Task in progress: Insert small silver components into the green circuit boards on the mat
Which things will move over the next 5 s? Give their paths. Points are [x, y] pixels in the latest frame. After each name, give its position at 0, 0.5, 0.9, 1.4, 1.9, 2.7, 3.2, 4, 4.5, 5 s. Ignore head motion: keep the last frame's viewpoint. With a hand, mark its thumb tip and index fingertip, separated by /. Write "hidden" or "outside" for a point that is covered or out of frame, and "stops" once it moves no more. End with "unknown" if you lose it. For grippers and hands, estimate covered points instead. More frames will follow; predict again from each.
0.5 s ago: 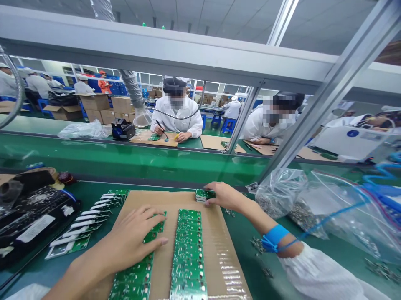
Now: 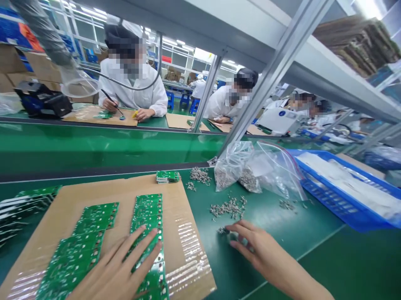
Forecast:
small silver component: hidden [228, 225] [215, 222] [160, 217] [150, 198] [161, 200] [161, 199] hidden hidden hidden
left hand: outside/[163, 251] [133, 283]/[148, 235] [154, 259]/[160, 230] [154, 217]/[154, 221] [152, 194]/[150, 201] [117, 211]/[140, 207] [119, 212]/[140, 207] [130, 206]/[141, 204] [132, 221]/[141, 221] [162, 221]/[161, 220]
right hand: [233, 236]/[224, 232] [230, 224]/[228, 229] [214, 223]/[213, 235] [163, 213]/[161, 220] [151, 198]/[150, 201] [165, 202]/[170, 207] [165, 200]/[170, 207] [222, 226]/[217, 231] unknown

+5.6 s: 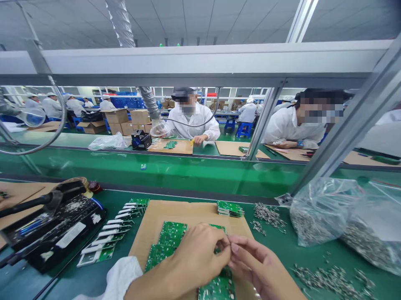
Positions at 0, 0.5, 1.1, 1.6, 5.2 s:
left hand: [230, 248]/[232, 254] [232, 250]/[232, 251] [197, 251]/[211, 260] unknown
right hand: [231, 242]/[228, 240] [232, 247]/[233, 255] [236, 250]/[235, 255] [233, 250]/[239, 259] outside

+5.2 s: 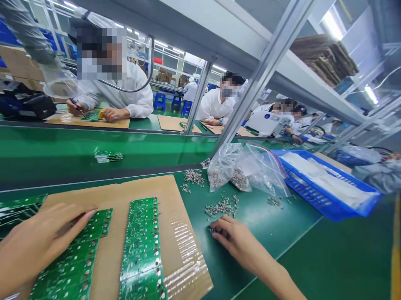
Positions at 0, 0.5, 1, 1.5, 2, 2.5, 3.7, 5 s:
small silver component: hidden [211, 228] [203, 234] [149, 231] [160, 227] [159, 226] hidden hidden
small silver component: hidden hidden hidden hidden hidden hidden [206, 228] [164, 243]
right hand: [215, 232]/[211, 233] [216, 230]/[213, 233] [202, 233]/[197, 224] [147, 233]/[151, 232] [166, 228]/[164, 236] [164, 228]/[163, 237] [210, 229]/[209, 234] [159, 250]/[167, 246]

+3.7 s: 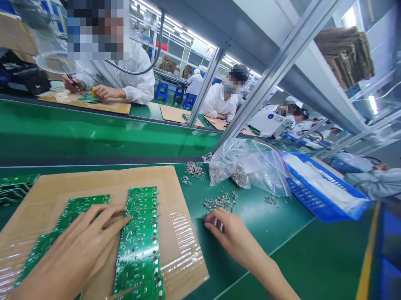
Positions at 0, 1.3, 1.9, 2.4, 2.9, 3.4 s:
small silver component: [205, 220] [163, 232] [157, 233] [156, 233] hidden hidden
small silver component: hidden hidden hidden hidden [194, 220] [144, 249]
left hand: [105, 234]/[129, 220] [136, 240]/[148, 225] [106, 246]/[132, 241] [107, 258]/[129, 241] [109, 248]/[134, 238] [140, 249]/[142, 252]
right hand: [209, 221]/[207, 226] [158, 239]/[166, 235] [164, 235]/[162, 241] [160, 235]/[160, 240] [200, 222]/[194, 225] [142, 246]/[145, 234]

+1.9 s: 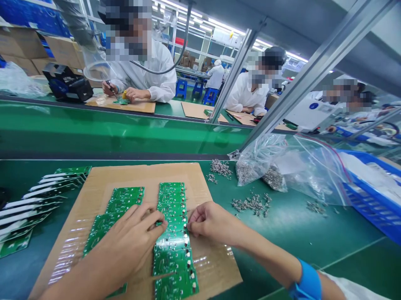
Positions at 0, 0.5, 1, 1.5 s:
small silver component: hidden hidden [222, 218] [180, 240]
left hand: [145, 231]/[165, 230] [146, 242]/[163, 230] [147, 233]/[167, 228] [176, 239]/[177, 243]
right hand: [194, 229]/[193, 235] [191, 229]/[191, 234] [230, 222]/[223, 223] [178, 237]/[179, 226]

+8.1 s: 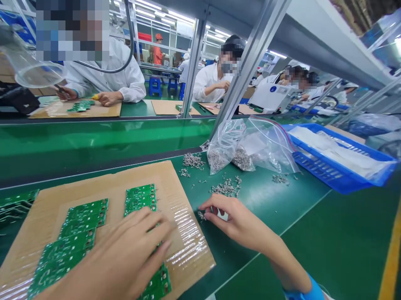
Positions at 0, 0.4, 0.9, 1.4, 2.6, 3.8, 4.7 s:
tangled clump of silver components: [201, 214] [205, 212] [208, 205] [203, 213] [197, 214] [209, 213] hidden
left hand: [173, 236]/[181, 230] [202, 208]/[204, 207] [209, 202]/[206, 198] [205, 211]/[204, 209] [198, 211]/[198, 215] [219, 213]/[205, 219] [221, 218]/[221, 215]
right hand: [207, 213]/[199, 213] [210, 210]/[207, 210] [212, 208]/[207, 204] [206, 213]/[204, 210] [199, 216]/[195, 214] [216, 211]/[213, 215] [233, 209]/[228, 206]

